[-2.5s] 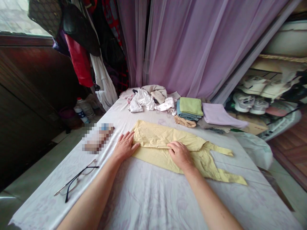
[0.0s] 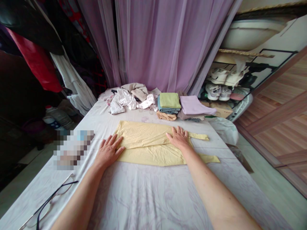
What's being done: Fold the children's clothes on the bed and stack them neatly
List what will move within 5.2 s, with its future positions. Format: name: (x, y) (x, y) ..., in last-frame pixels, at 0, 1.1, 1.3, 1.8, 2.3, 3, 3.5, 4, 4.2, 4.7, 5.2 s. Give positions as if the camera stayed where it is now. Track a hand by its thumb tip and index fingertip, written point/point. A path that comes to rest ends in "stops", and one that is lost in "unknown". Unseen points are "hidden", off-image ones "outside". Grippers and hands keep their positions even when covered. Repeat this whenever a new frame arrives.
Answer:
left hand: (123, 147)/(122, 137) (122, 146)/(122, 137) (126, 142)/(123, 136) (145, 131)/(143, 126) (133, 129)/(130, 123) (133, 128)/(129, 123) (144, 133)/(143, 127) (176, 154)/(175, 142) (176, 154)/(175, 143) (177, 155)/(176, 144) (170, 147)/(171, 141)
right hand: (167, 133)/(173, 127) (162, 138)/(163, 131) (161, 138)/(163, 131) (162, 139)/(163, 131) (162, 139)/(163, 131) (155, 144)/(158, 135) (177, 132)/(173, 131) (162, 123)/(165, 126) (161, 123)/(165, 126) (161, 124)/(164, 124) (173, 128)/(169, 124)

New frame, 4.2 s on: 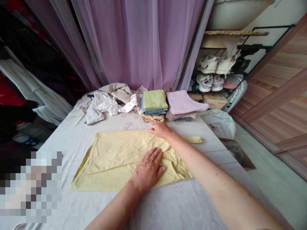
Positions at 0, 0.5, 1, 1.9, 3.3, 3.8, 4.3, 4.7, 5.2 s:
left hand: (165, 168)/(163, 153) (165, 169)/(165, 153) (156, 160)/(158, 151) (113, 152)/(109, 142) (106, 151)/(97, 143) (107, 151)/(99, 143) unknown
right hand: (147, 129)/(152, 131) (147, 129)/(152, 129) (160, 134)/(156, 129) (148, 147)/(151, 136) (148, 148)/(150, 138) (149, 148)/(151, 137) (150, 147)/(151, 137) unknown

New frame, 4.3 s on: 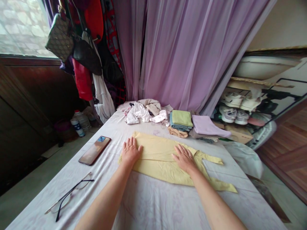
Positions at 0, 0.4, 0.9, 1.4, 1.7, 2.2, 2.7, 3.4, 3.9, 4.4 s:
yellow sleeveless top: (162, 159) (162, 160) (162, 159) (166, 158) (165, 156) (165, 157) (166, 158) (153, 154) stops

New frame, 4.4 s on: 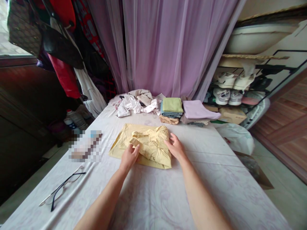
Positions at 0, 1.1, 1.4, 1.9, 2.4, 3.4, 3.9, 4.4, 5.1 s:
left hand: (139, 145)/(139, 148) (133, 144)/(133, 144) (129, 145)/(131, 142) (137, 134)/(133, 137) (136, 132)/(133, 132) (160, 154)/(158, 141) (160, 157)/(159, 144) stops
right hand: (164, 141)/(170, 134) (163, 148)/(169, 138) (164, 147)/(170, 138) (164, 147)/(169, 139) (165, 147)/(169, 139) (158, 136)/(155, 130) (159, 136)/(157, 132) (162, 132)/(159, 131) (159, 128)/(158, 130)

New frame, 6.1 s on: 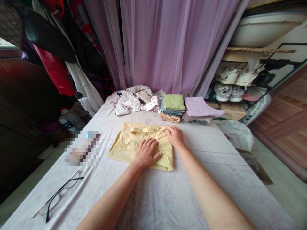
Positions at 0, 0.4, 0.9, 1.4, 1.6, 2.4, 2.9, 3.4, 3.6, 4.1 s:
left hand: (161, 153)/(159, 143) (156, 139)/(152, 129) (153, 138)/(150, 130) (141, 139)/(138, 132) (136, 138)/(135, 133) (130, 138)/(132, 133) (136, 139)/(138, 134) (140, 138)/(143, 134) (141, 139)/(143, 133) (137, 140)/(137, 134)
right hand: (169, 131)/(164, 129) (166, 134)/(163, 132) (171, 135)/(167, 132) (170, 138)/(167, 134) (162, 138)/(158, 132) (141, 142)/(142, 134) (142, 141)/(141, 134) (146, 138)/(145, 132) stops

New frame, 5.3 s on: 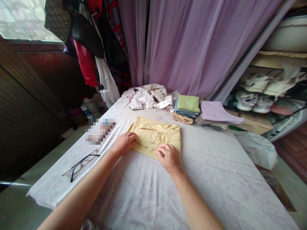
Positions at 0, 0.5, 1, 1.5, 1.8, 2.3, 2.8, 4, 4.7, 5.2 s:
left hand: (133, 139)/(137, 141) (152, 155)/(154, 145) (144, 149)/(142, 137) (142, 147)/(140, 136) (146, 137)/(145, 130) (151, 134)/(148, 127) (150, 134)/(147, 126) (154, 138)/(153, 130) (135, 130)/(131, 130) (135, 129)/(132, 129)
right hand: (158, 150)/(156, 152) (158, 151)/(156, 152) (156, 150)/(154, 145) (153, 155)/(150, 147) (154, 150)/(152, 141) (152, 134)/(153, 128) (153, 135)/(153, 129) (179, 137)/(181, 132) (174, 134)/(175, 136) (175, 134)/(175, 135)

